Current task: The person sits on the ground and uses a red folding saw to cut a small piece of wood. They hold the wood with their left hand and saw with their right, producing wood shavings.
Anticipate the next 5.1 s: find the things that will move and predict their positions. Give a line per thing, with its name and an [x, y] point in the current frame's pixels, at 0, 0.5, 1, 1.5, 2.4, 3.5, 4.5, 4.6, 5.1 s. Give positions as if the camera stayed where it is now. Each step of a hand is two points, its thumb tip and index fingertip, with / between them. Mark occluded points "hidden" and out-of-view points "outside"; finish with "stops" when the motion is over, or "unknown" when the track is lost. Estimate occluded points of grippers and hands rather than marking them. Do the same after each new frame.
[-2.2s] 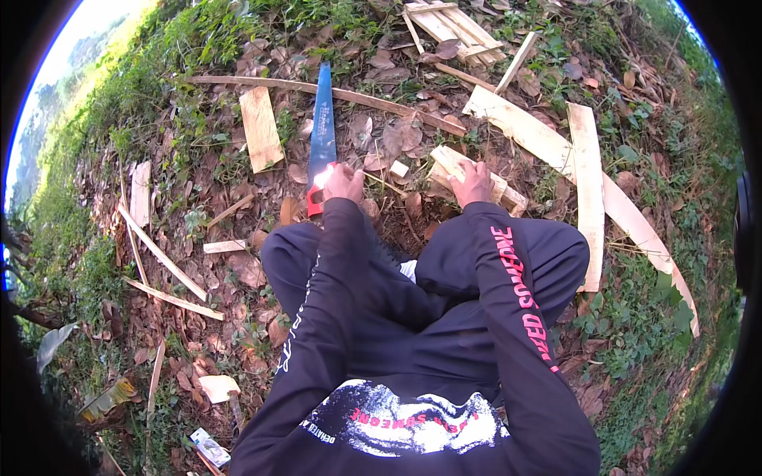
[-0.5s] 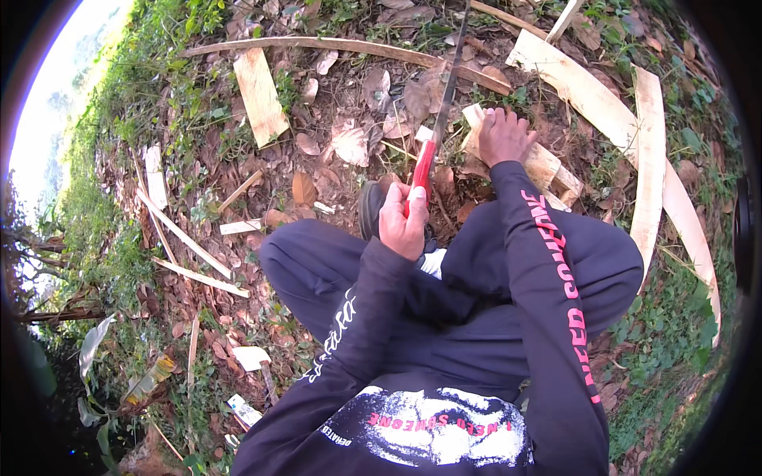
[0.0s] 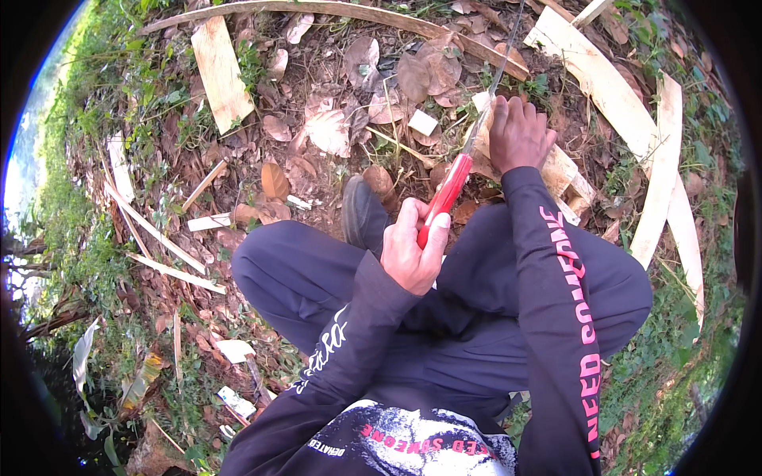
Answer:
hand saw with red handle and blue blade: [475, 131] [479, 136] [476, 140] [475, 148] [470, 164] [492, 119] [457, 185] [476, 140] [499, 106]
left hand: [442, 215]/[435, 223] [446, 220]/[437, 225] [446, 222]/[437, 231] [443, 226]/[434, 237] [446, 239]/[436, 243] [462, 203]/[446, 211] [429, 253]/[418, 259] [447, 220]/[431, 224] [467, 184]/[448, 191]

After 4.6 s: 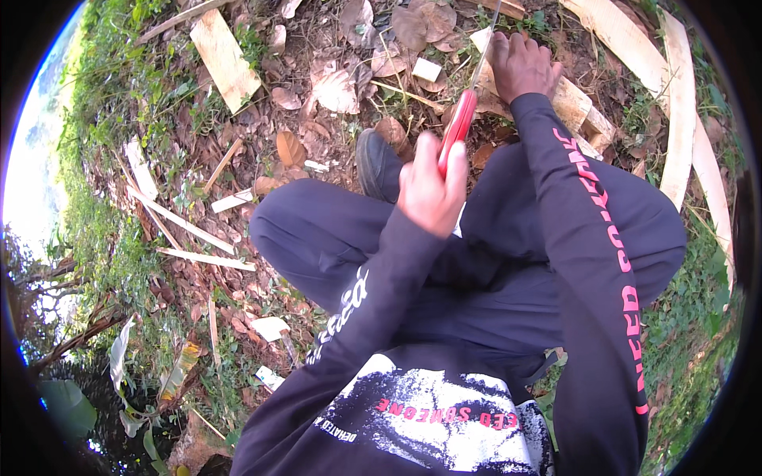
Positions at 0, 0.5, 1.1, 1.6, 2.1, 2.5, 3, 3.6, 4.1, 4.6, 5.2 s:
hand saw with red handle and blue blade: [477, 71] [494, 36] [468, 111] [479, 72] [477, 89] [427, 94] [442, 78] [364, 73] [448, 79] [456, 82] [453, 83]
small pale wood strip: [495, 54] [496, 50] [494, 55] [494, 54] [505, 41] [495, 58] [496, 69] [495, 58] [488, 55] [486, 52] [482, 51]
left hand: [460, 155]/[445, 161] [476, 116]/[458, 126] [457, 178]/[441, 181] [462, 148]/[446, 155] [450, 166]/[434, 173] [400, 182]/[396, 197] [417, 158]/[417, 172] [335, 156]/[363, 189] [430, 146]/[426, 176] [437, 152]/[434, 180] [440, 148]/[433, 176]
right hand: [498, 35]/[513, 42] [497, 32]/[512, 38] [497, 37]/[511, 42] [501, 37]/[507, 42] [506, 31]/[512, 36] [497, 38]/[507, 37] [523, 47]/[532, 43] [525, 27]/[535, 36] [495, 14]/[506, 49] [494, 20]/[502, 44] [497, 27]/[497, 48]

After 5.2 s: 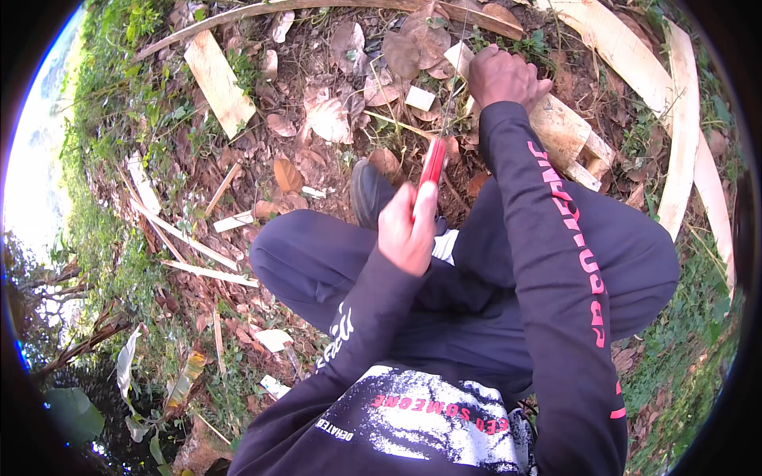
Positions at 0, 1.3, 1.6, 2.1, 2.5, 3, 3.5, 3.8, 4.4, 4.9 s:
hand saw with red handle and blue blade: [445, 117] [457, 63] [445, 135] [453, 92] [453, 87] [460, 66] [454, 94] [464, 64] [444, 134] [447, 125]
left hand: [431, 186]/[424, 213] [440, 136]/[435, 168] [427, 190]/[436, 212] [436, 168]/[424, 199] [434, 156]/[433, 182] [442, 139]/[437, 168] [436, 159]/[428, 187] [446, 137]/[435, 167] [428, 193]/[420, 221] [432, 179]/[423, 206]

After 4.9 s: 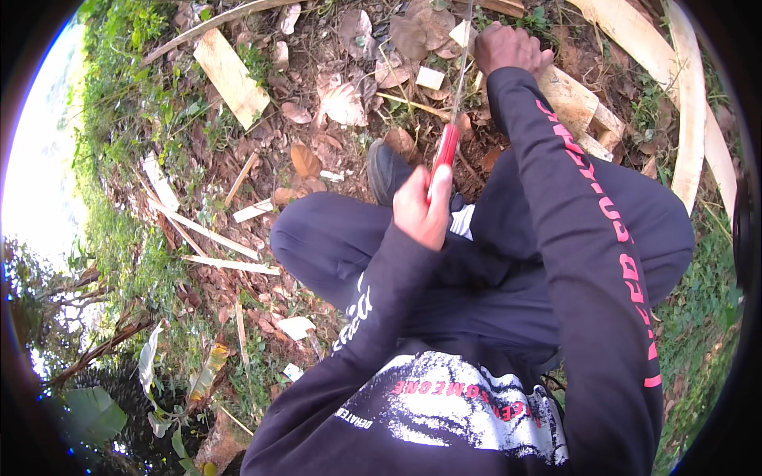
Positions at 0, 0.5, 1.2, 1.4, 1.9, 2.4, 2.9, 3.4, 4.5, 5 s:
hand saw with red handle and blue blade: [457, 101] [465, 42] [453, 110] [470, 28] [460, 78] [456, 99] [462, 71] [464, 44] [450, 119] [276, 47]
left hand: [446, 153]/[439, 181] [453, 112]/[443, 143] [446, 163]/[440, 192] [462, 96]/[453, 128] [456, 143]/[446, 173] [450, 160]/[444, 190] [449, 135]/[445, 164] [452, 115]/[441, 148] [439, 168]/[435, 195] [264, 132]/[299, 135]
right hand: [496, 26]/[501, 39] [494, 25]/[498, 41] [496, 23]/[502, 39] [499, 24]/[503, 38] [501, 21]/[509, 38] [500, 21]/[514, 35] [504, 28]/[506, 39] [498, 32]/[502, 39] [500, 26]/[501, 40] [494, 47]/[502, 42]

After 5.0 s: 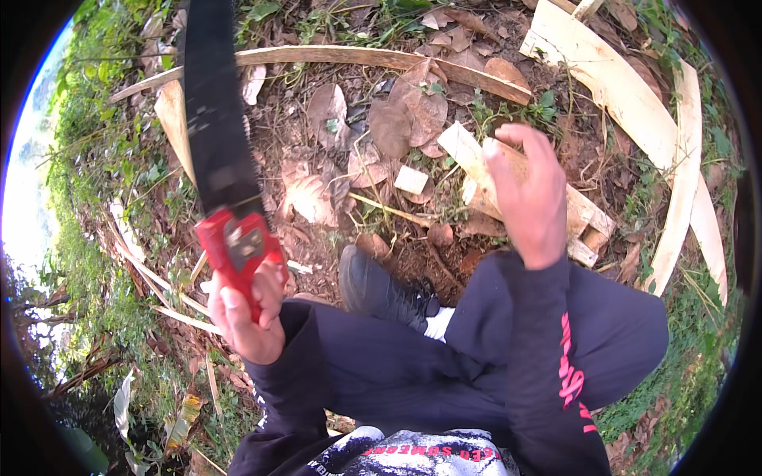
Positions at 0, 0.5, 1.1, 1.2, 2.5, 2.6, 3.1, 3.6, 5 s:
hand saw with red handle and blue blade: [223, 161] [164, 161] [254, 160] [260, 159] [436, 218] [435, 230] [441, 263] [450, 269] [442, 257]
small pale wood strip: [473, 161] [478, 160] [477, 157] [478, 155] [475, 144] [476, 144] [473, 144] [476, 145] [473, 132]
left hand: [221, 294]/[261, 283] [196, 294]/[241, 287] [299, 304]/[291, 243] [304, 302]/[295, 244] [421, 325]/[421, 321] [419, 338]/[420, 328] [423, 363]/[422, 354] [438, 360]/[437, 357] [421, 349]/[419, 347]
right hand: [494, 151]/[503, 138] [480, 188]/[488, 150] [479, 174]/[496, 147] [479, 171]/[496, 147] [507, 113]/[508, 135] [508, 112]/[509, 135] [505, 110]/[509, 130] [506, 108]/[509, 132] [500, 101]/[501, 120]

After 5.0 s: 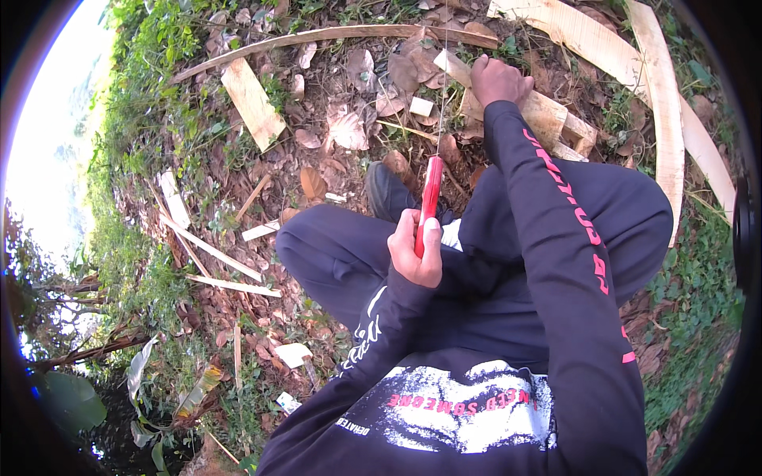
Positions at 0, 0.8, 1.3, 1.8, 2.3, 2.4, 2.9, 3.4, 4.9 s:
hand saw with red handle and blue blade: [439, 134] [337, 158] [260, 200] [338, 162] [358, 143] [367, 138] [385, 141] [405, 138] [385, 92]
small pale wood strip: [466, 77] [469, 88] [469, 88] [469, 88] [469, 88] [469, 88] [463, 91] [453, 93] [465, 84]
left hand: [432, 220]/[432, 225] [348, 322]/[349, 303] [329, 361]/[329, 350] [356, 299]/[354, 287] [364, 271]/[361, 260] [368, 268]/[365, 255] [382, 260]/[380, 248] [395, 250]/[396, 240] [455, 70]/[415, 59]
right hand: [480, 54]/[490, 73] [681, 293]/[685, 277] [642, 247]/[643, 235] [517, 65]/[518, 55] [507, 88]/[504, 72] [499, 81]/[504, 67] [502, 85]/[497, 74] [478, 96]/[478, 68] [572, 153]/[573, 159]

